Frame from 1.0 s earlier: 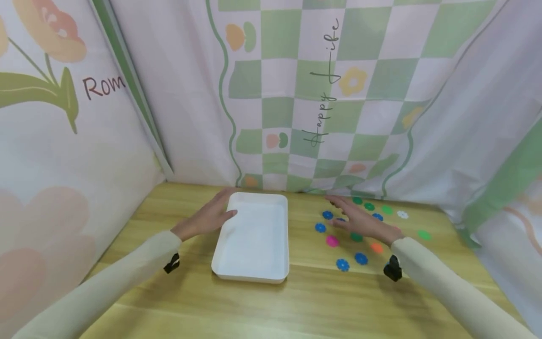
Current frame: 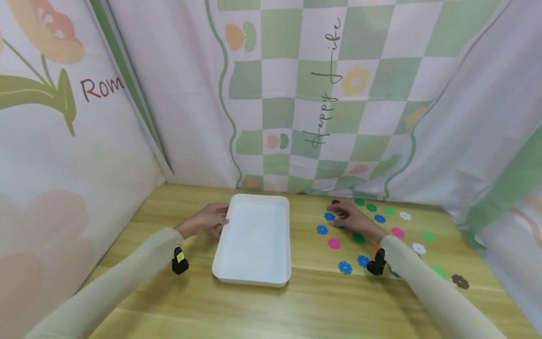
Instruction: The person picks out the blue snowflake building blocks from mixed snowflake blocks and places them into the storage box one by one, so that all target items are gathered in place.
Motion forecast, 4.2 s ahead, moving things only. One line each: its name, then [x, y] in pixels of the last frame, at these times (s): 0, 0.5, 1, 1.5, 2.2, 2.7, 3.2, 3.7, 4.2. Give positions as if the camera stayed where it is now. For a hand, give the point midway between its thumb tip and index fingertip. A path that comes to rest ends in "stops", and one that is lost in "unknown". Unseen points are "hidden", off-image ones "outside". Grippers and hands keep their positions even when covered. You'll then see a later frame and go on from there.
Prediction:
blue snowflake block: [329, 217] [331, 215] [328, 207] [307, 196] [267, 200] [250, 209] stops
right hand: [340, 214] [341, 216] [338, 206] [321, 196] [281, 200] [265, 209] [269, 201] [299, 190] [330, 208]

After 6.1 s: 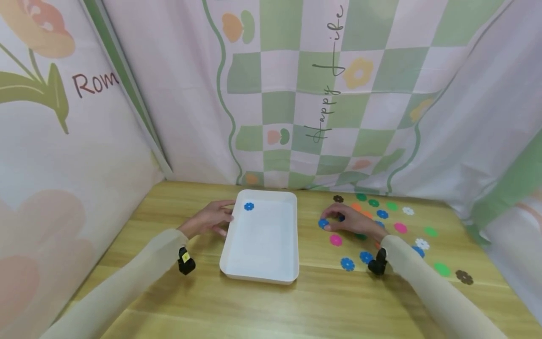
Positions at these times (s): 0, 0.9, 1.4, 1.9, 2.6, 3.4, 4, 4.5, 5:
blue snowflake block: [324, 223] [313, 207] [290, 197] [264, 206] [248, 219] stops
right hand: [335, 223] [328, 205] [305, 196] [279, 205] [264, 217] [286, 198] [332, 196] [351, 208] [355, 218]

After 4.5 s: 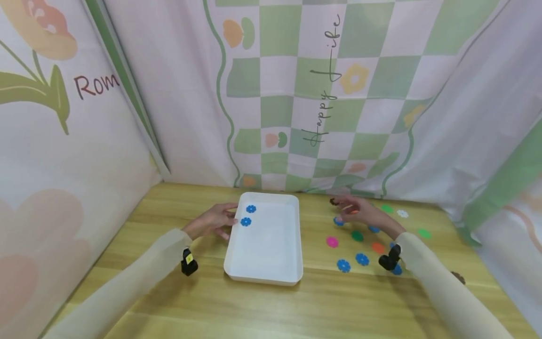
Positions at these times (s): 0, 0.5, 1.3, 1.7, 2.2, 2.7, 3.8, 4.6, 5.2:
blue snowflake block: [339, 221] [339, 221] [340, 222] [338, 221] [322, 202] [294, 202] [246, 230] stops
right hand: [347, 210] [351, 220] [351, 223] [349, 218] [335, 199] [310, 199] [261, 226] [261, 227] [291, 203]

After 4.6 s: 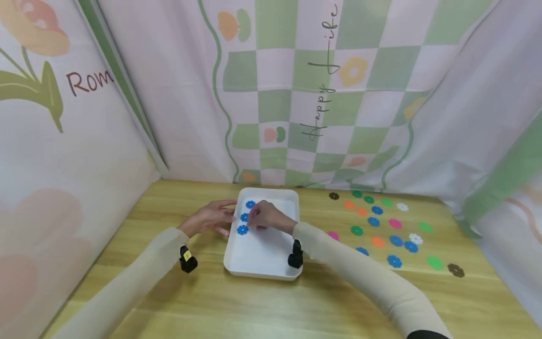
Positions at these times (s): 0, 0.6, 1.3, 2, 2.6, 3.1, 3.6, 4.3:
blue snowflake block: [343, 260] [343, 260] [343, 260] [343, 260] [343, 260] [343, 260] [340, 256] [335, 244]
right hand: [260, 223] [291, 199] [328, 213] [347, 245] [349, 253] [349, 253] [349, 255] [347, 240]

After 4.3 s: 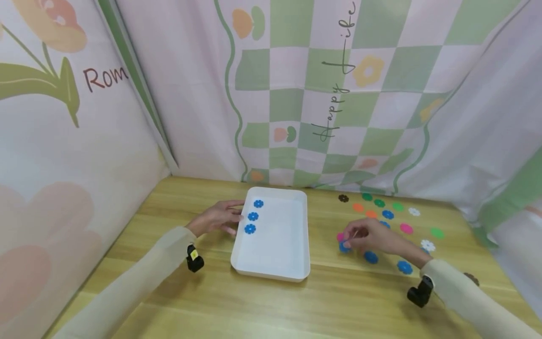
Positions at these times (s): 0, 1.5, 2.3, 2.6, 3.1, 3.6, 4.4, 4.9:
blue snowflake block: [345, 247] [272, 222] [247, 243] stops
right hand: [357, 243] [287, 219] [263, 240] [265, 233] [289, 212] [335, 203] [379, 234] [383, 252]

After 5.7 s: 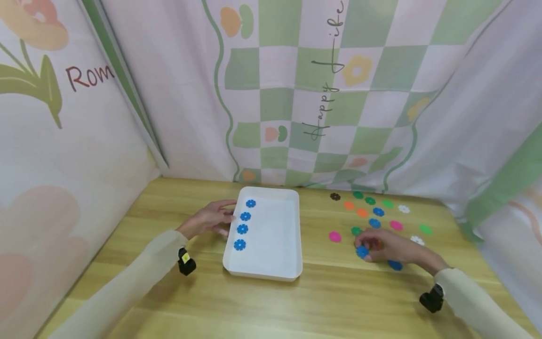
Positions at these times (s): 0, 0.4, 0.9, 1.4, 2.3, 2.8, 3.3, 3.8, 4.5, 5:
blue snowflake block: [362, 251] [363, 253] [338, 230] [310, 219] [255, 240] [238, 259] [236, 264] stops
right hand: [371, 253] [372, 249] [351, 226] [326, 218] [271, 235] [252, 254] [253, 255] [272, 230] [349, 207] [384, 213]

